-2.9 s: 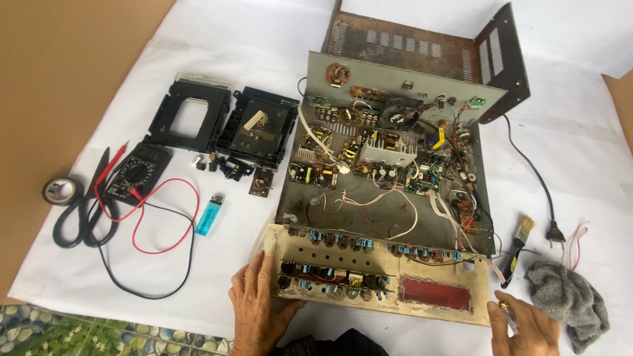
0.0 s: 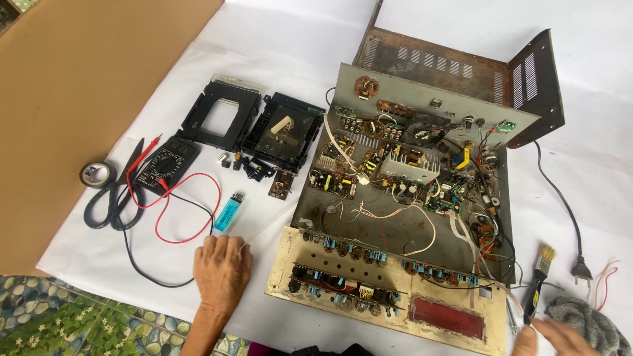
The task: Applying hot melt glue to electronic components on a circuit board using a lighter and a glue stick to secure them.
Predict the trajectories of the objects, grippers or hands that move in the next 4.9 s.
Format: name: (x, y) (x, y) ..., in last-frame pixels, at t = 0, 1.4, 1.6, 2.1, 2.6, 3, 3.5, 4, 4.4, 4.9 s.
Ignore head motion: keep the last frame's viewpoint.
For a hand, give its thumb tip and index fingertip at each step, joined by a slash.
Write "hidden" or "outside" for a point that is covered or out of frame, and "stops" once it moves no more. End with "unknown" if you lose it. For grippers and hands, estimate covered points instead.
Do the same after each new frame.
blue lighter: (228, 213) (237, 200) (238, 199) (273, 196) (342, 203) (359, 250) (360, 263) (359, 260) (359, 252) (355, 257)
translucent glue stick: (263, 229) (453, 184) (473, 194) (510, 208) (517, 222) (524, 271) (509, 279) (487, 267) (487, 263) (542, 279)
left hand: (243, 245)/(237, 249) (234, 204)/(223, 198) (229, 206)/(227, 205) (273, 195)/(266, 195) (349, 215)/(361, 197) (372, 259)/(382, 249) (380, 268)/(367, 268) (376, 261)/(359, 266) (370, 257)/(367, 255) (367, 264)/(372, 253)

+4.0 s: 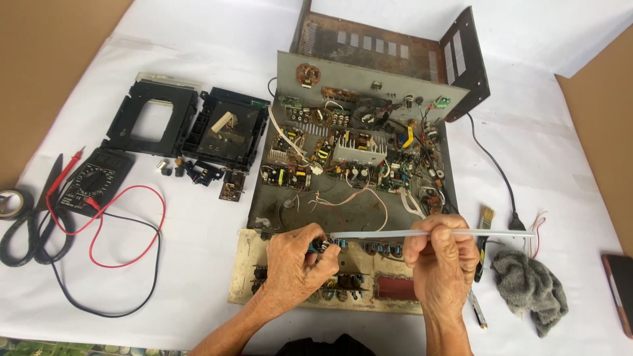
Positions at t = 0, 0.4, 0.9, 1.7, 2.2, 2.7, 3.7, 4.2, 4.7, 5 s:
blue lighter: (318, 246) (316, 239) (311, 244) (304, 245) (316, 252) (323, 248) stops
translucent glue stick: (433, 232) (432, 229) (480, 235) (516, 257) (508, 267) (444, 253) (428, 240) stops
left hand: (334, 245)/(319, 253) (327, 242)/(326, 240) (324, 250)/(328, 238) (318, 249)/(326, 234) (333, 249)/(329, 258) (334, 251)/(329, 244) (327, 249)/(319, 237) stops
right hand: (441, 231)/(426, 230) (441, 227)/(428, 226) (502, 233)/(482, 231) (549, 258)/(524, 256) (542, 269)/(515, 266) (461, 252)/(444, 249) (438, 237)/(426, 236) stops

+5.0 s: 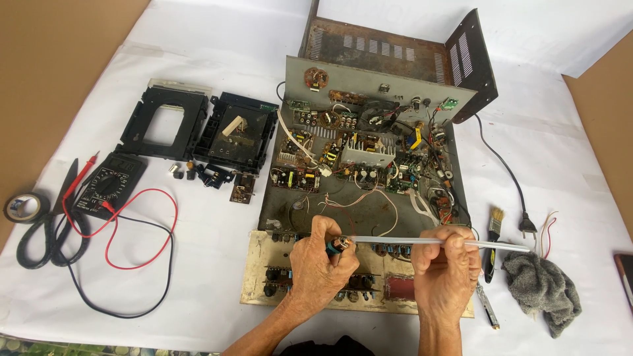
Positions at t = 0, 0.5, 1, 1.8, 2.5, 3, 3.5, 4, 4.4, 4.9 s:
blue lighter: (335, 246) (338, 245) (220, 231) (220, 244) stops
translucent glue stick: (441, 241) (447, 244) (479, 253) (486, 261) (502, 279) (506, 290) (465, 305) (462, 302) (459, 307) (448, 311)
left hand: (347, 251)/(337, 240) (356, 249)/(338, 236) (234, 231)/(220, 220) (281, 321)/(241, 267) (270, 300)/(241, 272) (273, 303)/(250, 275) (274, 306)/(252, 276) (277, 318)/(245, 268) (293, 298)/(288, 270) (294, 295)/(288, 269)
right hand: (455, 238)/(443, 238) (459, 242)/(446, 241) (505, 253)/(491, 250) (508, 263)/(504, 259) (526, 282)/(514, 277) (494, 285)/(491, 278) (447, 295)/(441, 288) (453, 297)/(441, 287) (457, 305)/(441, 297) (438, 308)/(428, 302)

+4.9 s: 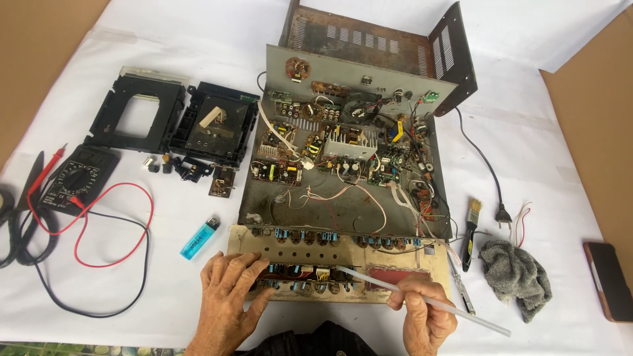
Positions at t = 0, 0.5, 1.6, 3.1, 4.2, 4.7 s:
translucent glue stick: (423, 299) (412, 291) (361, 284) (405, 289) (393, 283) (392, 284)
left hand: (273, 287)/(267, 262) (276, 280)/(269, 262) (280, 280)/(268, 264) (290, 270)/(277, 242) (298, 259)/(287, 223) (298, 259)/(288, 222)
right hand: (414, 295)/(405, 290) (401, 287)/(393, 282) (342, 277)/(340, 267) (388, 275)/(383, 268) (381, 270)/(377, 264) (388, 278)/(383, 274)

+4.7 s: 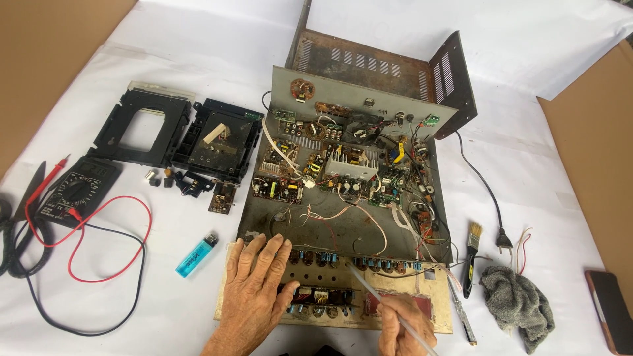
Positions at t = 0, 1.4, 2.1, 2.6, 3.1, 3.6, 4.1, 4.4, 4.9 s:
translucent glue stick: (394, 311) (405, 312) (418, 319) (441, 318) (446, 319) (453, 317) (435, 309) stops
left hand: (298, 281)/(289, 242) (298, 282)/(289, 244) (297, 282)/(288, 245) (296, 281)/(287, 243) (296, 281)/(287, 243) (297, 283)/(288, 244) (338, 325)/(328, 296) outside/(388, 354) (389, 343)/(386, 327)
right hand: (389, 304)/(384, 299) (400, 303)/(395, 296) (408, 307)/(403, 301) (433, 308)/(419, 303) (438, 308)/(426, 305) (448, 308)/(431, 306) (426, 299)/(415, 297) (395, 294)/(400, 286) (396, 292)/(398, 285)

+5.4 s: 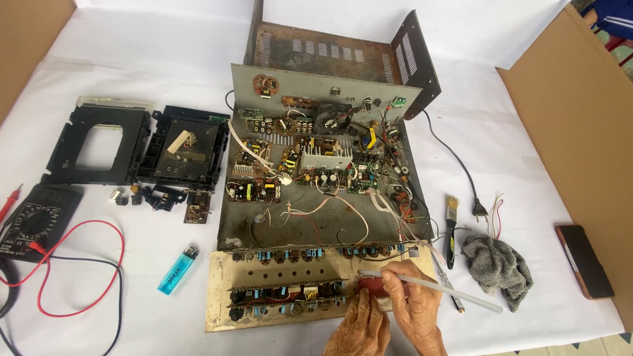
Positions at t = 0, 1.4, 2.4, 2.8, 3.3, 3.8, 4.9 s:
translucent glue stick: (431, 285) (440, 280) (452, 273) (495, 284) (467, 280) (449, 277) (513, 291)
right hand: (385, 275)/(390, 267) (408, 269)/(412, 266) (415, 267)/(419, 262) (449, 265)/(445, 264) (428, 266)/(428, 262) (417, 268)/(420, 263) (465, 271)/(458, 270)

